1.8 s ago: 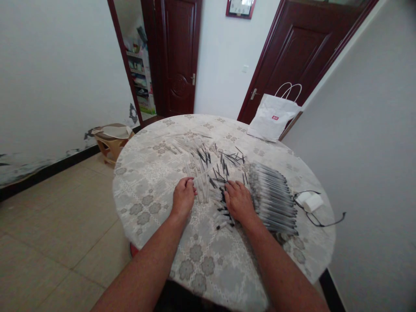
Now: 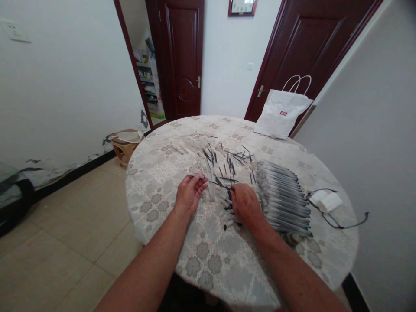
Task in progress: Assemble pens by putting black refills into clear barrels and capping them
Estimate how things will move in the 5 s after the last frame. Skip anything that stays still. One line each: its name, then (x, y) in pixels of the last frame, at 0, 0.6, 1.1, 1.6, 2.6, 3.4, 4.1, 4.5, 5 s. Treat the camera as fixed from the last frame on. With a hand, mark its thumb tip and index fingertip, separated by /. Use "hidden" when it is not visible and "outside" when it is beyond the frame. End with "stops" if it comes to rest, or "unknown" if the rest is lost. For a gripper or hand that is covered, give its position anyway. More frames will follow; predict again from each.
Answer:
clear pen barrel: (197, 177) (201, 178) (210, 182) (214, 186) (201, 179) (203, 180) (217, 186) (212, 184) (212, 184)
black pen refill: (220, 185) (220, 184) (218, 190) (220, 194) (210, 182) (212, 184) hidden hidden hidden
small black pen tip: hidden hidden hidden hidden hidden (224, 212) (230, 192) stops
left hand: (200, 176)/(197, 178) (206, 178)/(203, 179) (216, 186)/(215, 185) (219, 191)/(219, 191) (209, 180)/(208, 181) (212, 182)/(210, 181) (225, 191)/(224, 190) (222, 188)/(220, 186) (222, 190)/(221, 187)
right hand: (233, 192)/(231, 193) (233, 191)/(232, 193) (230, 200)/(221, 195) (228, 206)/(222, 199) (227, 209)/(226, 208) (227, 216)/(225, 215) (233, 196)/(230, 192) (233, 194)/(232, 191) (230, 195)/(230, 191)

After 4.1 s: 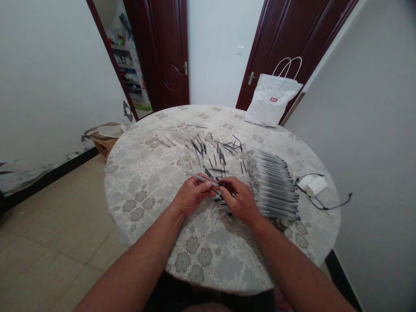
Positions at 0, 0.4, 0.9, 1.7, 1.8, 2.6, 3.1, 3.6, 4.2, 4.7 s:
clear pen barrel: (204, 179) (200, 177) (200, 177) (199, 179) (200, 179) (200, 179) (201, 180) (201, 181) (201, 178) (216, 171)
right hand: (222, 189)/(219, 184) (222, 186)/(222, 183) (219, 187)/(219, 183) (220, 187)/(218, 187) (221, 185)/(219, 192) (220, 187)/(219, 189) (219, 188)/(218, 191) (220, 188)/(219, 194) (223, 185)/(222, 194) (228, 182)/(225, 178)

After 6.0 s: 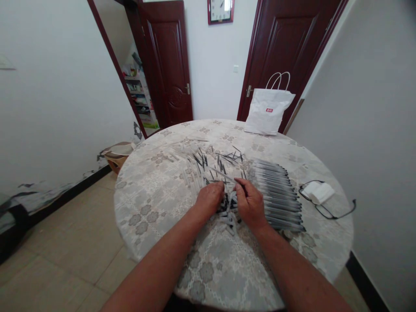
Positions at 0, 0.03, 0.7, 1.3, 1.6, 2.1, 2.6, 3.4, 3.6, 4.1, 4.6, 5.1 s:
clear pen barrel: (223, 175) (223, 175) (213, 183) (218, 181) (220, 182) (220, 182) (215, 184) (211, 184) (211, 185) (214, 185) (221, 192) (264, 160)
clear pen cap: hidden hidden (197, 180) (211, 193) (216, 195) (205, 187) (193, 179) (198, 180) (198, 181) (203, 181) (212, 189) (254, 160)
left hand: (223, 193)/(224, 192) (222, 191)/(223, 190) (196, 180)/(197, 177) (211, 195)/(213, 193) (215, 202)/(220, 198) (216, 209)/(219, 210) (192, 179)/(192, 177) (198, 180)/(196, 180) (198, 180)/(198, 180) (199, 179)/(198, 179) (213, 191)/(214, 189) (208, 191)/(209, 190)
right hand: (239, 187)/(234, 181) (239, 187)/(235, 181) (232, 192)/(227, 187) (236, 189)/(232, 184) (236, 189)/(232, 184) (238, 189)/(233, 184) (235, 192)/(230, 186) (228, 195)/(224, 189) (228, 194)/(225, 189) (226, 188)/(225, 193) (229, 197)/(229, 197) (280, 162)/(278, 161)

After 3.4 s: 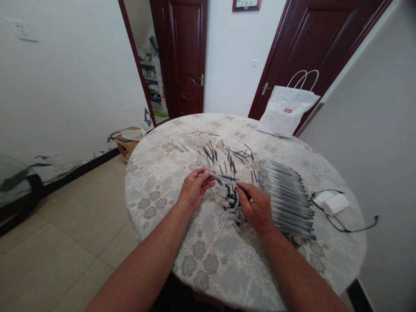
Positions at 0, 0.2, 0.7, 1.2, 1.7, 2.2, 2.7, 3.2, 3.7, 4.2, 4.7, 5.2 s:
clear pen barrel: (223, 179) (222, 180) (226, 180) (232, 188) (278, 162) (274, 161) hidden hidden hidden hidden hidden hidden
clear pen cap: (209, 172) (209, 174) (214, 174) (223, 184) (266, 160) (265, 158) hidden hidden hidden hidden hidden hidden
left hand: (210, 173)/(208, 173) (210, 173)/(209, 173) (211, 172)/(209, 172) (225, 185)/(225, 184) (218, 185)/(218, 184) (200, 176)/(200, 172) (201, 180)/(200, 177) (208, 177)/(208, 179) (204, 171)/(204, 176) (202, 170)/(201, 173) (205, 170)/(205, 175) (207, 170)/(206, 174)
right hand: (240, 191)/(236, 185) (240, 191)/(236, 185) (239, 185)/(235, 190) (241, 194)/(240, 194) (295, 165)/(293, 164) (289, 166)/(282, 164) (215, 199)/(218, 196) (217, 187)/(221, 188) (234, 179)/(232, 175) (233, 180)/(234, 179) (231, 183)/(231, 184) (230, 186)/(227, 187)

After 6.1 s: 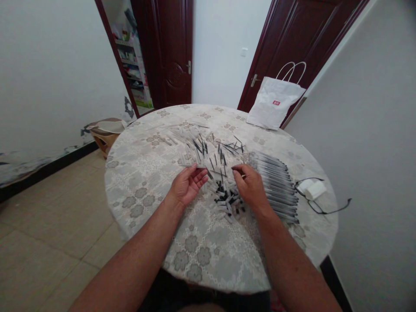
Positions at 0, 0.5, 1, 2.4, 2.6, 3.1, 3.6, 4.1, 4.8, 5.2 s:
clear pen barrel: (192, 166) (192, 167) (193, 167) (195, 167) (196, 168) (201, 170) (201, 170) (200, 169) (202, 170) (206, 172)
small black pen tip: hidden hidden (213, 188) (215, 174) (215, 174) (218, 174) (219, 174) (219, 174) hidden hidden
left hand: (197, 166)/(197, 168) (197, 166)/(198, 168) (199, 166)/(199, 170) (206, 170)/(204, 169) (207, 171)/(205, 169) (210, 173)/(208, 172) (210, 173)/(209, 172) (209, 172)/(207, 171) (210, 174)/(209, 173) (214, 178)/(215, 177)
right hand: (234, 172)/(231, 170) (219, 200)/(214, 201) (214, 195)/(214, 194) (217, 177)/(217, 175) (218, 177)/(217, 174) (223, 174)/(218, 182) (222, 176)/(217, 183) (221, 176)/(218, 179) (219, 178)/(217, 183) (219, 180)/(215, 176)

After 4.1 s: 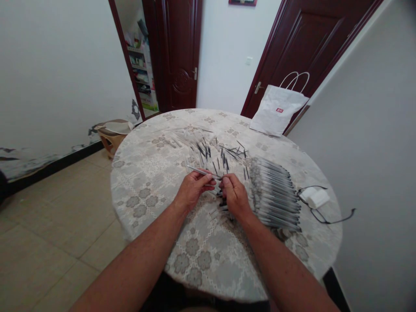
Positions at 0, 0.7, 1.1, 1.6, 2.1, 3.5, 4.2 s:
clear pen barrel: (204, 172) (206, 173) (209, 175) (226, 160) (226, 161) (206, 174) (217, 176)
clear pen cap: hidden hidden hidden hidden (213, 178) (193, 166) (209, 172)
left hand: (212, 175)/(211, 175) (214, 177)/(212, 176) (217, 181)/(218, 180) (216, 195)/(215, 196) (214, 184)/(217, 177) (194, 165)/(192, 164) (212, 173)/(209, 171)
right hand: (224, 180)/(221, 183) (222, 182)/(220, 186) (222, 184)/(218, 180) (237, 177)/(234, 171) (237, 177)/(234, 171) (220, 187)/(217, 183) (220, 186)/(219, 184)

